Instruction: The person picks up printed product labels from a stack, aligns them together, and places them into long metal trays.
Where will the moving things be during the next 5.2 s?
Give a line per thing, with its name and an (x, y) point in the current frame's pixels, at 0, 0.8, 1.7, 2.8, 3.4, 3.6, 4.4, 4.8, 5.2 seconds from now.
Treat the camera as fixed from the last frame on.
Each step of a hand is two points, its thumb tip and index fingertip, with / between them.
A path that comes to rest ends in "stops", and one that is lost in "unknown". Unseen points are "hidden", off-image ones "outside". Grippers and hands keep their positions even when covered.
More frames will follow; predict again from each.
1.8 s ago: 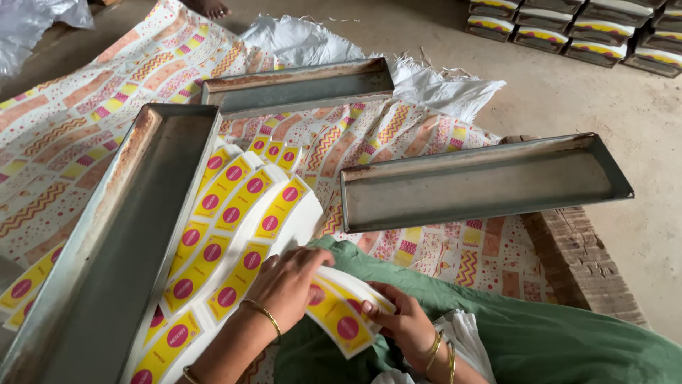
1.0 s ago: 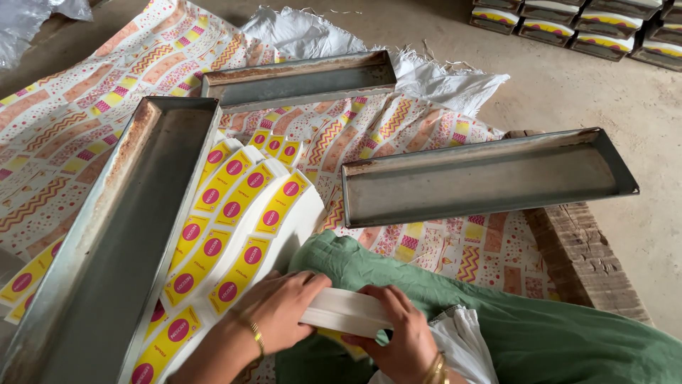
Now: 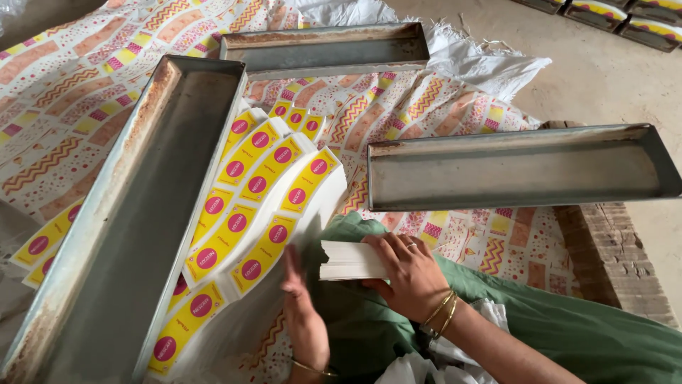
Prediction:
stack of yellow printed labels: (357, 261) (371, 273) (344, 264) (371, 267) (373, 269) (362, 264) (341, 257) (340, 259) (357, 264)
left hand: (285, 286)/(285, 247) (352, 252)/(340, 232) (325, 287)/(306, 243) (355, 241)/(345, 222) (353, 247)/(345, 225) (336, 242)/(333, 219) (289, 273)/(303, 246) (295, 268)/(306, 239) (345, 238)/(338, 229)
right hand: (366, 283)/(367, 237) (436, 238)/(390, 209) (356, 285)/(351, 230) (461, 221)/(432, 199) (370, 298)/(385, 217) (359, 288)/(361, 231) (345, 281)/(355, 232) (354, 279)/(353, 237) (352, 283)/(363, 237)

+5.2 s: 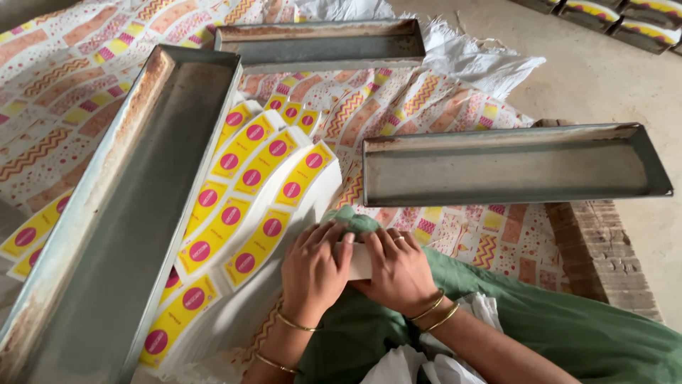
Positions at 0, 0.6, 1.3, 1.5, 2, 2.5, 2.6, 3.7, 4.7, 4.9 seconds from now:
stack of yellow printed labels: (359, 260) (370, 260) (334, 272) (335, 269) (366, 270) (368, 270) (365, 269) (347, 272) (347, 267) (336, 261)
left hand: (348, 234)/(341, 225) (346, 231)/(341, 216) (288, 283)/(299, 252) (289, 287)/(300, 254) (350, 256)/(333, 229) (351, 254)/(341, 232) (348, 248)/(339, 230) (328, 285)/(326, 240) (334, 288)/(320, 249) (332, 286)/(319, 228)
right hand: (352, 280)/(365, 234) (408, 230)/(388, 208) (353, 289)/(340, 245) (347, 291)/(343, 244) (362, 292)/(360, 234) (372, 286)/(366, 221) (358, 300)/(352, 225) (353, 291)/(360, 244) (361, 296)/(365, 239) (338, 281)/(346, 237)

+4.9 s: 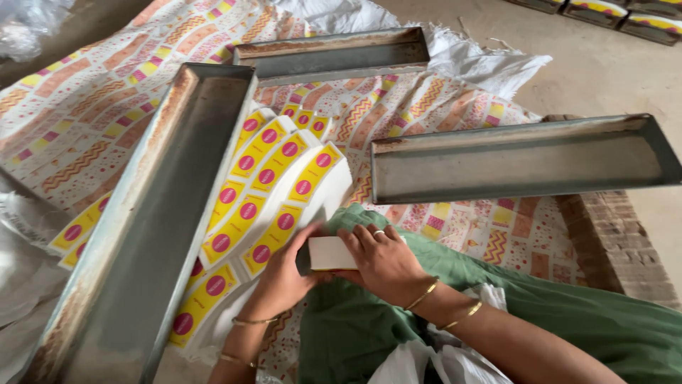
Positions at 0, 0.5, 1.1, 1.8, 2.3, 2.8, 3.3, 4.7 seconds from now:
stack of yellow printed labels: (337, 254) (338, 262) (342, 260) (466, 191) (524, 187) (429, 173) (411, 169) (415, 177)
long metal tray: (524, 160) (524, 160) (524, 160) (530, 157) (501, 166) (549, 176) (550, 172) (553, 179)
wooden block: (602, 221) (602, 221) (602, 221) (602, 221) (602, 221) (602, 221) (602, 221) (644, 233)
left hand: (333, 278)/(319, 224) (290, 286)/(299, 233) (339, 282)/(327, 243) (382, 176)/(366, 174) (369, 169)/(365, 168) (390, 190)/(390, 181) (381, 178)/(381, 170) (515, 221)/(536, 210)
right hand: (339, 273)/(345, 231) (342, 283)/(344, 236) (351, 282)/(349, 238) (471, 204)/(481, 188) (523, 197)/(543, 184) (422, 184)/(440, 182) (394, 175)/(420, 172) (624, 271)/outside

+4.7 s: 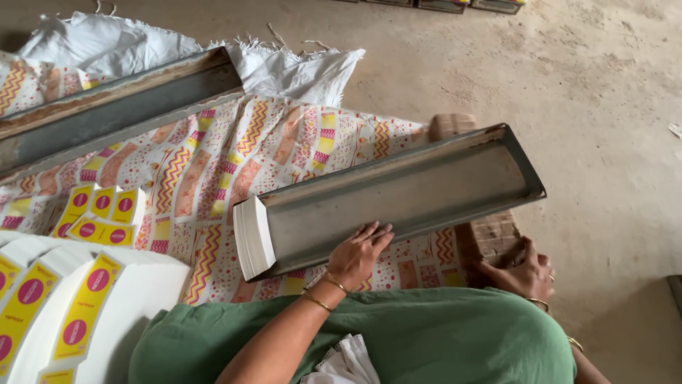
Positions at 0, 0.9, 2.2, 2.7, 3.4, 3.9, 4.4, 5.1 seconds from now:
stack of yellow printed labels: (254, 237) (259, 237) (272, 209) stops
long metal tray: (392, 201) (386, 226) (103, 197) stops
wooden block: (486, 226) (495, 253) hidden hidden hidden hidden hidden hidden
fanned bunch of yellow labels: (101, 215) (101, 215) (101, 215) (101, 215) (84, 196) (59, 201) (52, 198) (37, 195)
left hand: (373, 251)/(389, 233) (246, 289)/(244, 228) (318, 263)/(306, 244) unknown
right hand: (480, 269)/(525, 239) (291, 243)/(295, 222) (138, 175)/(155, 191) (83, 156)/(112, 169) (67, 180)/(108, 179) (53, 191)/(107, 183) (56, 193)/(106, 170) (49, 189)/(99, 174)

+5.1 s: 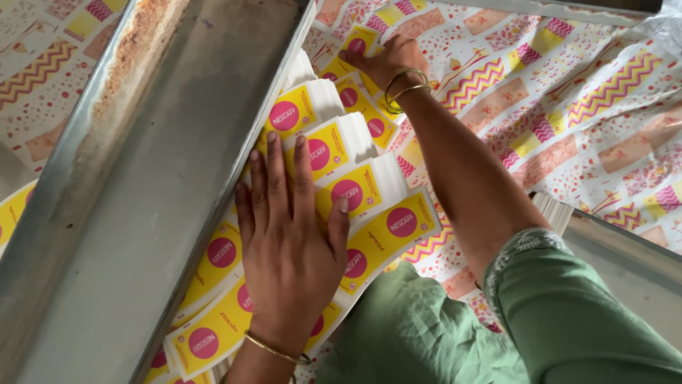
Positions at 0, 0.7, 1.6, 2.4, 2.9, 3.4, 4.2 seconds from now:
fanned bunch of yellow labels: (364, 85) (360, 73) (365, 73) (364, 68) (375, 71) (374, 84) (367, 71)
left hand: (346, 197)/(293, 140) (349, 191)/(298, 134) (350, 181)/(301, 127) (351, 181)/(297, 125) (344, 177)/(292, 125) (335, 180)/(288, 124) (336, 178)/(289, 122)
right hand: (340, 58)/(384, 59) (338, 50)/(387, 50) (342, 40)/(373, 33) (352, 44)/(379, 34) (361, 35)/(382, 32) (443, 28)/(449, 46) (395, 54)/(410, 65)

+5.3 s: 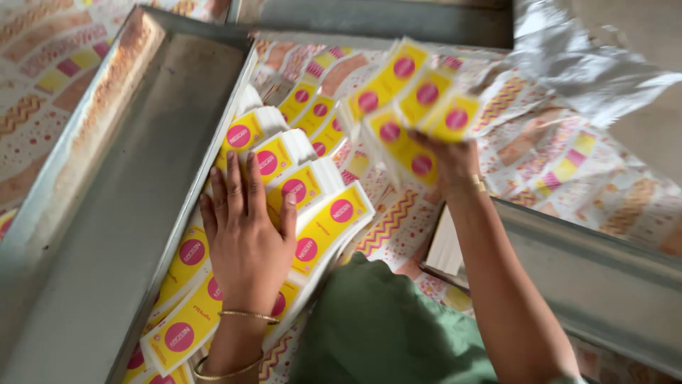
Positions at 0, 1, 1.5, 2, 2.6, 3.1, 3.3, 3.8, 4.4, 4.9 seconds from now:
fanned bunch of yellow labels: (410, 112) outside outside outside outside outside outside outside outside outside
left hand: (289, 193)/(253, 154) outside outside outside outside outside outside outside outside outside
right hand: (412, 133)/(425, 108) outside (495, 381)/(457, 368) outside/(465, 369) outside/(466, 377) outside/(465, 379) outside/(467, 379) outside/(466, 372) outside/(460, 382) outside/(462, 382)

